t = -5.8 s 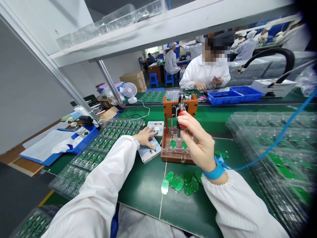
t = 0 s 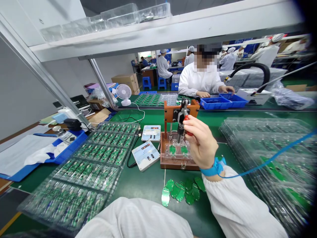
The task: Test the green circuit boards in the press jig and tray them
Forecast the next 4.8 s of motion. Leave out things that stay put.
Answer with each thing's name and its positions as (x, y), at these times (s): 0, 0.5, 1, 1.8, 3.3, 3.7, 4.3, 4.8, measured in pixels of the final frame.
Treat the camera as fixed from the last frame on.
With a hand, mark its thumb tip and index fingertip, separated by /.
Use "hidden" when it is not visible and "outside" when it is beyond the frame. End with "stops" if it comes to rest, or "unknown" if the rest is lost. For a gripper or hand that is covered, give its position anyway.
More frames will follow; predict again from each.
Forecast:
red-handled press lever: (188, 126) (191, 76) (183, 85) stops
green oval circuit board: (172, 149) (172, 149) (172, 149) (173, 151) (258, 143) (255, 145) stops
green oval circuit board: (184, 150) (184, 150) (184, 150) (189, 154) (261, 143) (257, 146) stops
right hand: (187, 135)/(183, 127) (196, 54)/(181, 69) (189, 80)/(190, 82) (187, 150)/(186, 148) (251, 137)/(252, 137) (244, 131)/(249, 132) (223, 230)/(212, 220) (204, 194)/(195, 179)

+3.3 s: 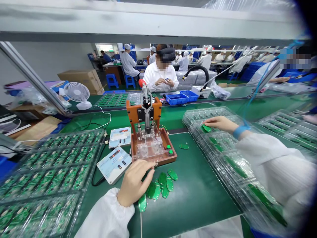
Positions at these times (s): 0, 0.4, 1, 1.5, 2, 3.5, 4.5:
red-handled press lever: (142, 83) (142, 83) (142, 83) (142, 83) (142, 83) (142, 84) (147, 125)
green oval circuit board: (143, 203) (143, 203) (143, 203) (143, 203) (145, 199) (144, 151) (144, 151)
green oval circuit board: (172, 175) (172, 175) (172, 175) (172, 175) (174, 175) (156, 149) (156, 149)
left hand: (152, 170)/(156, 165) (150, 168)/(154, 167) (150, 174)/(152, 174) (144, 212)/(145, 202) (146, 208)/(146, 199) (169, 180)/(169, 175) (170, 180)/(169, 176)
right hand: (202, 125)/(203, 124) (197, 120)/(201, 120) (191, 211)/(183, 206) (175, 184)/(168, 172) (175, 181)/(169, 172) (144, 69)/(143, 79) (152, 136)/(141, 130)

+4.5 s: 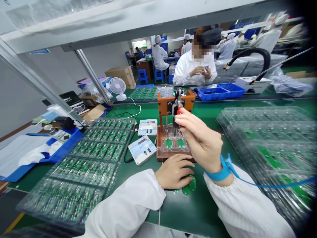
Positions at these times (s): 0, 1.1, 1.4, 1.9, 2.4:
left hand: (194, 178)/(193, 174) (150, 152)/(150, 132) (149, 152)/(150, 131) (146, 153)/(146, 131) (146, 154)/(147, 132)
right hand: (183, 129)/(173, 120) (186, 130)/(181, 118) stops

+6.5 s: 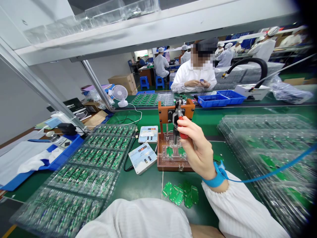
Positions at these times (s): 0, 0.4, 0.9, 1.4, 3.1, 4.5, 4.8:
red-handled press lever: (183, 128) (183, 128) (180, 75) (176, 84) stops
green oval circuit board: (169, 151) (169, 151) (169, 151) (169, 151) outside hidden hidden
green oval circuit board: (181, 151) (181, 151) (181, 151) (181, 151) outside hidden hidden
right hand: (181, 139)/(176, 129) (183, 137)/(176, 129) (178, 63)/(170, 70) (186, 80)/(186, 81) outside (230, 148)/(222, 142) outside

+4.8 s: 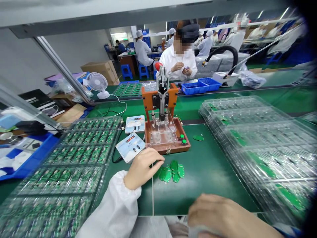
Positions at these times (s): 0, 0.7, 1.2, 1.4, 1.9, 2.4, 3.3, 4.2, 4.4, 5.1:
red-handled press lever: (158, 67) (158, 67) (158, 67) (158, 67) (158, 67) (158, 67) (158, 67) (164, 105) (164, 105) (166, 107)
green oval circuit board: (160, 172) (158, 171) (151, 172) (150, 171) (154, 153) (157, 138) stops
green oval circuit board: (181, 171) (182, 172) (177, 139) (170, 137) (169, 136) (169, 136) (168, 135) (168, 135) (168, 135) hidden
left hand: (162, 160)/(165, 161) (144, 172)/(160, 172) (153, 173)/(154, 169) (151, 172)/(153, 169) (155, 158)/(156, 154) (158, 141)/(159, 139) (179, 166)/(180, 163) (179, 165)/(180, 162) (179, 165)/(179, 163) (147, 146)/(147, 142)
right hand: (191, 228)/(189, 232) (183, 178)/(179, 167) (176, 142)/(174, 138) (169, 140)/(167, 135) (169, 141)/(167, 137) (170, 140)/(167, 137) (170, 69)/(169, 64) (167, 118)/(156, 108) (168, 122)/(158, 114) (167, 125)/(161, 111)

